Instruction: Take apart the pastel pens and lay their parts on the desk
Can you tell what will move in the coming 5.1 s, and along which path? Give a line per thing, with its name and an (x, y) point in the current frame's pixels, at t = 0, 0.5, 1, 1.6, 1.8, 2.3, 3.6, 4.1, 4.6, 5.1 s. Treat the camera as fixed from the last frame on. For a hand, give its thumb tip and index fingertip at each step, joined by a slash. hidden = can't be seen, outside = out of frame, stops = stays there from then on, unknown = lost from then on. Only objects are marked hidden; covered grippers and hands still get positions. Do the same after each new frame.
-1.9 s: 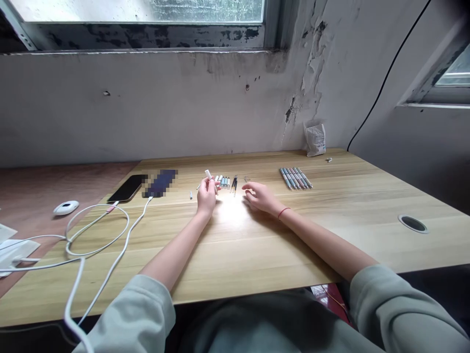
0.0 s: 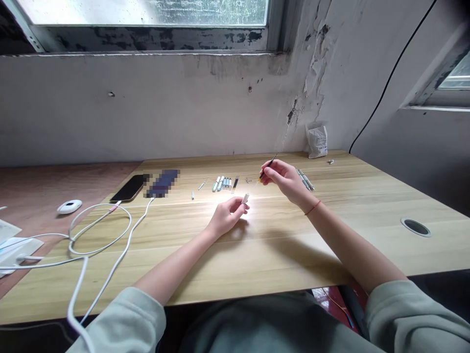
white pen barrel: (245, 201) (242, 198) (236, 195) (239, 194) (240, 194) (240, 195) (243, 196) (223, 189) (223, 190) (232, 193)
black ink refill: (267, 168) (246, 184) (236, 179) (240, 178) (243, 180) (243, 180) (246, 187) (220, 171) (221, 169) (236, 176)
pastel pen grip section: (230, 183) (230, 183) (230, 183) (230, 183) (230, 183) (230, 183) (230, 183) (230, 183) (228, 182) (257, 156)
left hand: (247, 207)/(249, 205) (244, 203)/(248, 200) (239, 197)/(242, 195) (241, 199)/(243, 196) (242, 199)/(243, 197) (242, 201)/(244, 199) (244, 203)/(246, 201) (227, 192)/(228, 191) (225, 192)/(228, 193) (234, 198)/(236, 197)
right hand: (267, 170)/(263, 172) (249, 196)/(243, 188) (252, 180)/(248, 180) (260, 173)/(256, 173) (255, 164)/(252, 164) (247, 170)/(243, 173) (250, 185)/(244, 181) (237, 185)/(233, 182) (228, 188)/(225, 178) (255, 160)/(259, 156)

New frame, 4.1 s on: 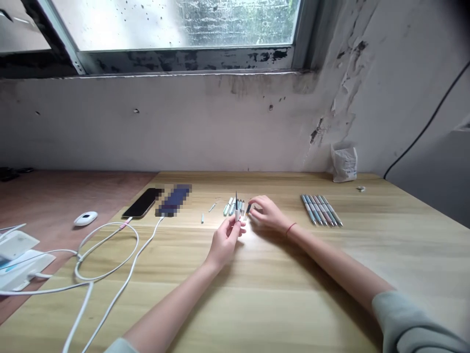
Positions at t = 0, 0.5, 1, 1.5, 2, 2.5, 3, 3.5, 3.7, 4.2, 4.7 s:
white pen barrel: (237, 218) (237, 218) (247, 224) (253, 230) (254, 230) (255, 230) (256, 231) (252, 225) (253, 227) stops
black ink refill: (236, 203) (237, 203) (253, 210) (263, 217) (266, 218) (262, 221) hidden hidden hidden hidden hidden
pastel pen grip section: (243, 206) (243, 204) (280, 186) (284, 202) (291, 205) (279, 212) (270, 222) (268, 224) (267, 226) stops
left hand: (241, 223)/(243, 219) (239, 221)/(242, 220) (249, 231)/(251, 228) (253, 238)/(256, 234) (254, 239)/(257, 235) (255, 239)/(258, 234) (251, 238)/(256, 232) (244, 230)/(250, 224) stops
right hand: (252, 211)/(248, 206) (242, 213)/(239, 200) (277, 193)/(282, 186) (280, 207)/(284, 201) (287, 209)/(291, 204) (276, 218)/(279, 213) (270, 223)/(270, 217) (276, 227)/(274, 226) (274, 226)/(274, 232) (274, 230)/(273, 231) (271, 235)/(272, 233)

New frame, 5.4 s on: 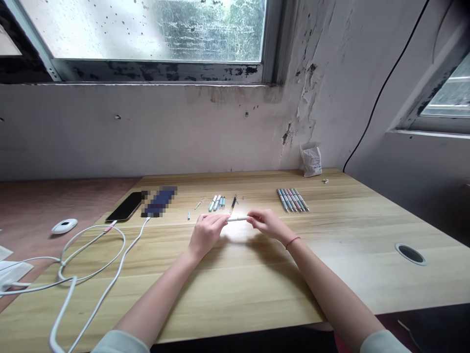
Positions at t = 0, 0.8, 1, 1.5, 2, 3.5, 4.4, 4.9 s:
white pen barrel: (232, 220) (239, 234) (242, 231) (243, 231) (243, 231) (244, 231) (244, 231) (233, 195)
pastel pen grip section: (245, 219) (236, 255) (239, 250) (240, 248) (240, 247) (241, 248) (241, 248) (242, 208)
left hand: (227, 223)/(231, 218) (239, 229)/(242, 245) (242, 230)/(249, 235) (244, 234)/(250, 232) (244, 235)/(250, 231) (246, 235)/(251, 232) (246, 234)/(250, 231) (227, 218)/(225, 211)
right hand: (247, 219)/(249, 225) (239, 218)/(238, 205) (243, 215)/(246, 211) (246, 211)/(251, 209) (246, 210)/(251, 209) (246, 211)/(251, 210) (247, 210)/(249, 204) (246, 214)/(245, 217)

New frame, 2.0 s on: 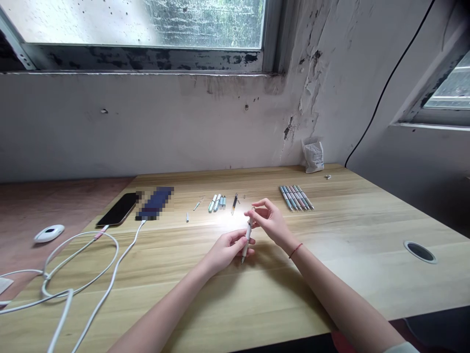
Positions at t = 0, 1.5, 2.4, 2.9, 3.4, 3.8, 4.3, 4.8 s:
white pen barrel: (248, 234) (248, 235) (248, 234) (234, 195) (310, 197) stops
pastel pen grip section: (245, 252) (245, 253) (245, 253) (245, 209) hidden hidden hidden hidden
left hand: (249, 238)/(254, 233) (250, 238)/(255, 235) (250, 238)/(254, 233) (229, 220)/(227, 212) (229, 222)/(230, 219) (229, 224)/(233, 222) (197, 213)/(196, 204) (198, 213)/(192, 205)
right hand: (250, 212)/(255, 210) (251, 213)/(255, 210) (251, 212)/(252, 204) (250, 215)/(248, 218) (315, 203)/(314, 207) (315, 203)/(313, 205) (298, 194)/(296, 197) (275, 204)/(274, 209)

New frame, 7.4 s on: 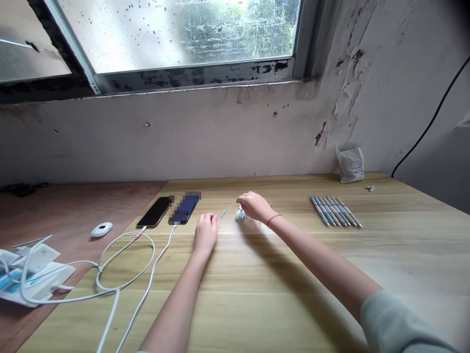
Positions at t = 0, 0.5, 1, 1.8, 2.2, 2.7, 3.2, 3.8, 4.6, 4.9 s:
small blue pen clicker cap: hidden hidden (229, 215) (266, 233) (268, 233) (273, 231) (275, 230) (279, 231) (291, 218) hidden
thin pen plunger: (223, 213) (225, 210) (246, 202) (272, 231) (271, 233) (275, 231) (277, 230) (279, 228) (297, 216) hidden
white pen barrel with blue clip: (238, 214) (238, 214) (238, 214) (238, 214) (238, 214) (238, 214) (238, 214) (240, 209) (275, 228) (278, 232)
left hand: (214, 217)/(216, 219) (212, 216)/(214, 216) (229, 218)/(229, 214) (264, 236)/(265, 234) (266, 237)/(267, 236) (273, 233)/(272, 230) (272, 228)/(265, 215) (244, 221)/(242, 219) (275, 236)/(278, 233) (277, 239)/(281, 237)
right hand: (243, 203)/(238, 207) (230, 203)/(227, 206) (247, 201)/(245, 199) (276, 233)/(273, 232) (274, 237)/(270, 235) (276, 233)/(272, 235) (279, 238)/(272, 231) (279, 237)/(274, 229) (296, 222)/(298, 217) (288, 227)/(287, 224)

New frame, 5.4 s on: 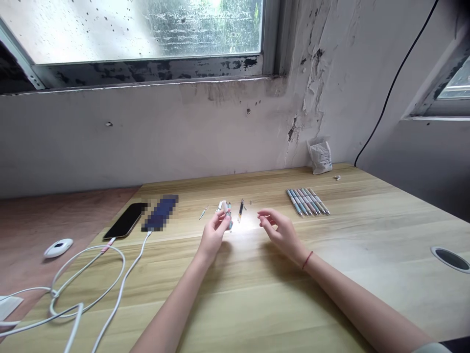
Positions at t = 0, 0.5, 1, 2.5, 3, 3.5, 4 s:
white pen barrel with blue clip: (226, 213) (197, 215) (204, 216) (214, 215) (214, 217) (241, 228) (249, 234)
blue pen grip section: (230, 209) (230, 209) (228, 210) (229, 226) stops
black ink refill: (242, 209) (242, 209) hidden (242, 210) (249, 239) (252, 227) (257, 212)
left hand: (231, 217)/(231, 212) (199, 213)/(200, 210) (205, 215)/(208, 211) (215, 217)/(218, 215) (215, 217)/(218, 214) (242, 234)/(245, 231) (250, 243)/(254, 238)
right hand: (262, 220)/(257, 216) (237, 217)/(233, 210) (225, 220)/(221, 207) (240, 235)/(237, 228) (268, 252)/(263, 260) (270, 232)/(266, 236) (253, 222)/(248, 222)

